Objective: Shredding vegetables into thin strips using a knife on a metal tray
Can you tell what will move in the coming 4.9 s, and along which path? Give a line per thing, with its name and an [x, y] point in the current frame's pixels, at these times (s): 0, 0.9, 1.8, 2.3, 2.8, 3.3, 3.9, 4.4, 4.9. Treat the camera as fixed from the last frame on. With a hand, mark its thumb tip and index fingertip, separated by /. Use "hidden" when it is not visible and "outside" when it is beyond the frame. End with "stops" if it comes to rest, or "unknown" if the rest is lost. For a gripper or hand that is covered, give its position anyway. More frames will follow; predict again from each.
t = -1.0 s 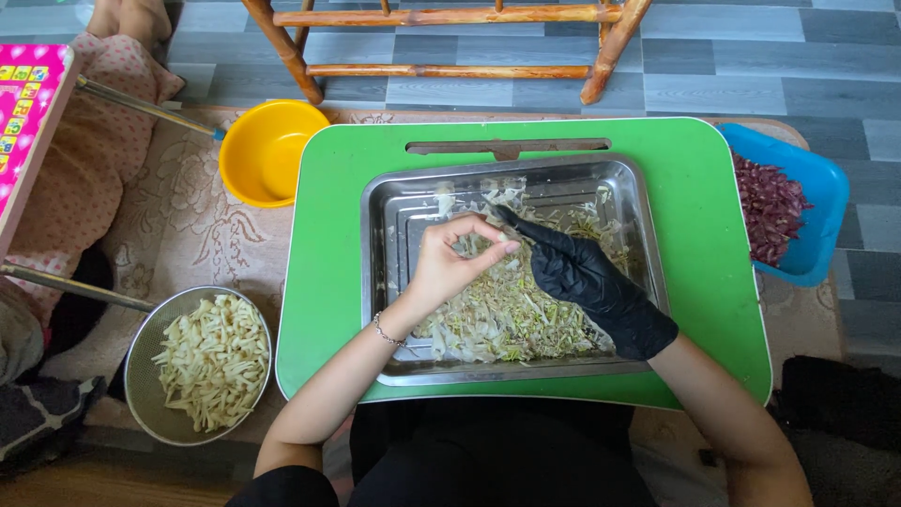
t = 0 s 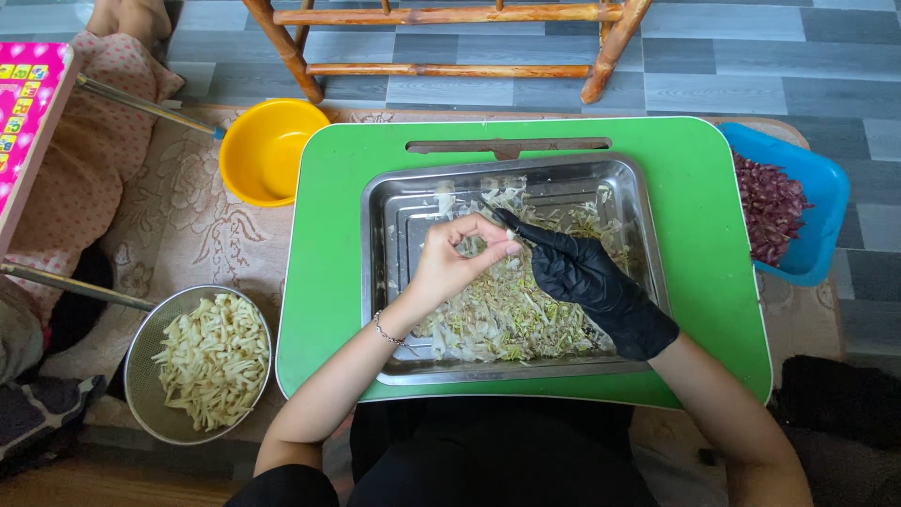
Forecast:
small pale vegetable piece: [510, 238] [502, 229] [507, 234] [517, 238] [496, 229] [488, 228] [501, 240] [500, 231] [504, 241]
left hand: [516, 248]/[512, 239] [502, 231]/[508, 222] [508, 236]/[511, 227] [509, 242]/[517, 236] [500, 229]/[491, 222] [500, 226]/[479, 221] [510, 243]/[497, 243] [504, 235]/[505, 227] [506, 243]/[505, 244]
right hand: [543, 239]/[514, 233] [549, 243]/[522, 239] [536, 246]/[522, 226] [541, 244]/[528, 224] [562, 223]/[533, 231] [552, 243]/[532, 253] [545, 261]/[521, 253] [546, 240]/[517, 230] [537, 253]/[518, 234]

